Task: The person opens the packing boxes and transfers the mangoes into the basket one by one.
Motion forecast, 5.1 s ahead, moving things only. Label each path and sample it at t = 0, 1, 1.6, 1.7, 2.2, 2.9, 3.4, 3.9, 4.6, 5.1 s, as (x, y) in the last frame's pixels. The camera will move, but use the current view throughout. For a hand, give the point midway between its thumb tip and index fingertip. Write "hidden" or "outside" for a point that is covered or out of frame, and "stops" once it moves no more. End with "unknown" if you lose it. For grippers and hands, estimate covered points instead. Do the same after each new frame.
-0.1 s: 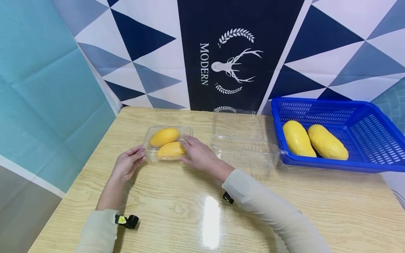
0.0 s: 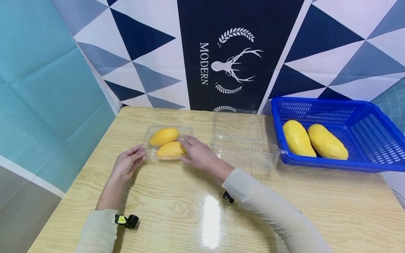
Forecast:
small clear plastic clamshell box: (167, 143) (167, 142) (166, 142) (166, 141) (166, 142) (164, 141) (165, 138) (165, 136) (168, 135) (170, 135)
left hand: (150, 149) (149, 149) (149, 149) (149, 149) (145, 142) (148, 129) (148, 120) (150, 117) (152, 119) (155, 122)
right hand: (187, 149) (187, 151) (189, 146) (188, 147) (187, 143) (186, 132) (194, 119) (195, 116) (199, 117) (199, 121)

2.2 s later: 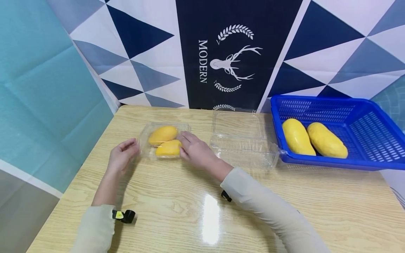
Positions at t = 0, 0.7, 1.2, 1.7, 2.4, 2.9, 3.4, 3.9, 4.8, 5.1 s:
left hand: (144, 141) (146, 128) (146, 119) (148, 116) (150, 118) (154, 120) (156, 122) (155, 124) (152, 132) (152, 134)
right hand: (186, 142) (185, 131) (193, 118) (194, 114) (198, 115) (198, 120) (198, 122) (196, 123) (182, 121) (173, 125)

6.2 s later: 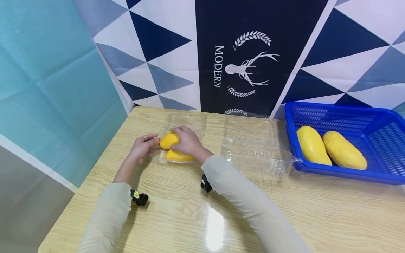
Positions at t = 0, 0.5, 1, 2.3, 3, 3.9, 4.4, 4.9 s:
small orange-yellow mango: (173, 140) (174, 140) (173, 139) (173, 134) (175, 131) (174, 130) (177, 127) (182, 125)
right hand: (177, 138) (176, 138) (176, 137) (181, 132) (183, 131) (182, 127) (185, 123) (190, 121)

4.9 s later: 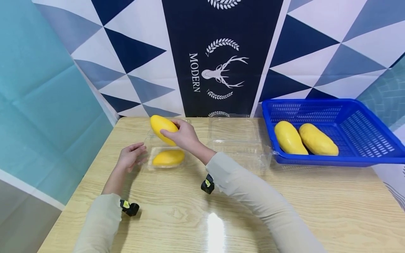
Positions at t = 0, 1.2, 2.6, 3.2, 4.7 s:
small orange-yellow mango: (166, 131) (177, 124) (192, 120) (206, 115) (223, 112)
right hand: (171, 126) (184, 119) (201, 116) (214, 111) (232, 109)

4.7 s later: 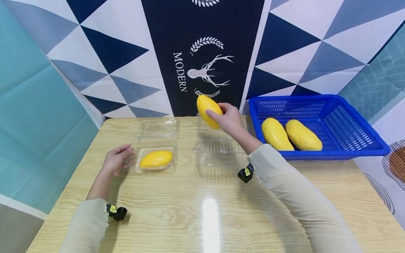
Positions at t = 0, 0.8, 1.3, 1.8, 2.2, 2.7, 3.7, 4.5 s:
small orange-yellow mango: (210, 112) (221, 111) (226, 111) (235, 111) (240, 112) (247, 111) (260, 110) (273, 111)
right hand: (218, 108) (229, 106) (235, 107) (243, 107) (249, 106) (256, 107) (269, 105) (283, 106)

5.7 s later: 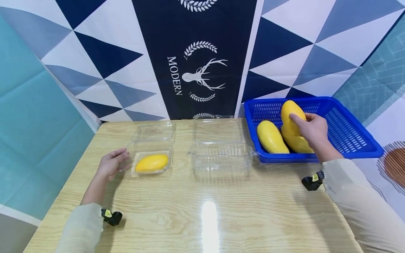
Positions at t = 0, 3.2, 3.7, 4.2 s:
small orange-yellow mango: (294, 118) (322, 128) (321, 129) hidden
right hand: (305, 114) (329, 126) (329, 127) unknown

